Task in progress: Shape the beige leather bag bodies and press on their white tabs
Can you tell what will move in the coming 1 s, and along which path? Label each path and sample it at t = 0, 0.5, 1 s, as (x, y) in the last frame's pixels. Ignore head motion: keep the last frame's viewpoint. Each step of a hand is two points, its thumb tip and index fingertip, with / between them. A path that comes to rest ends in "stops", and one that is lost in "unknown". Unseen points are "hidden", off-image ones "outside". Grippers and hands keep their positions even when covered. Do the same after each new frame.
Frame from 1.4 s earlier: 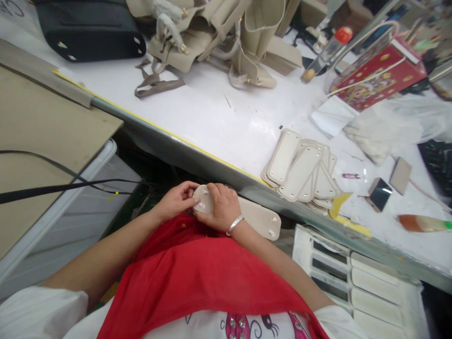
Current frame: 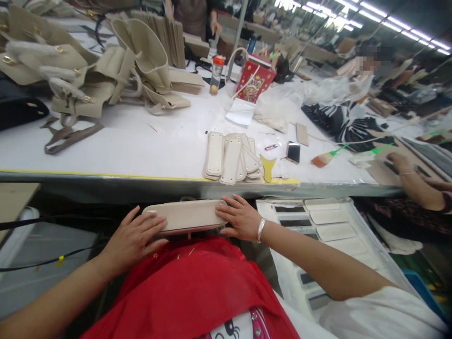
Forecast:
left hand: (162, 240)/(168, 226) (189, 217)/(187, 200) (159, 218)/(164, 207)
right hand: (221, 231)/(215, 214) (195, 219)/(198, 206) (222, 211)/(218, 209)

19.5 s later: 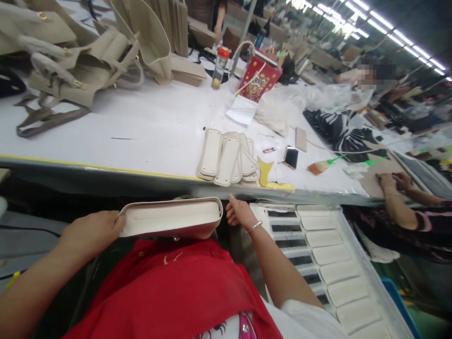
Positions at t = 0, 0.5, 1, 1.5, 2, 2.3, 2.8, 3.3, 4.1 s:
right hand: (224, 201)/(223, 215) (220, 208)/(224, 218) (215, 211)/(223, 221) (220, 211)/(223, 220) stops

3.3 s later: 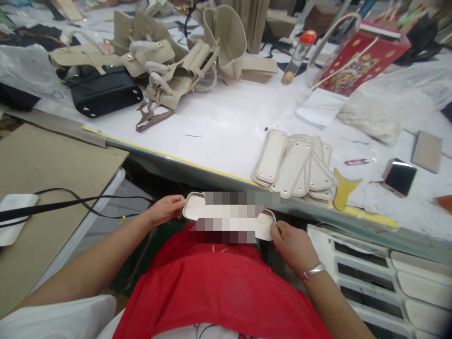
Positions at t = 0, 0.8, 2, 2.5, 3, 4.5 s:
left hand: (187, 203)/(183, 208) (234, 237)/(239, 225) (236, 250)/(247, 221) (192, 203)/(184, 208) (193, 201)/(184, 206) (230, 211)/(237, 210)
right hand: (273, 226)/(276, 237) (275, 226)/(275, 235) (264, 223)/(274, 233) (265, 224)/(274, 233) (264, 219)/(274, 230) (251, 215)/(258, 210)

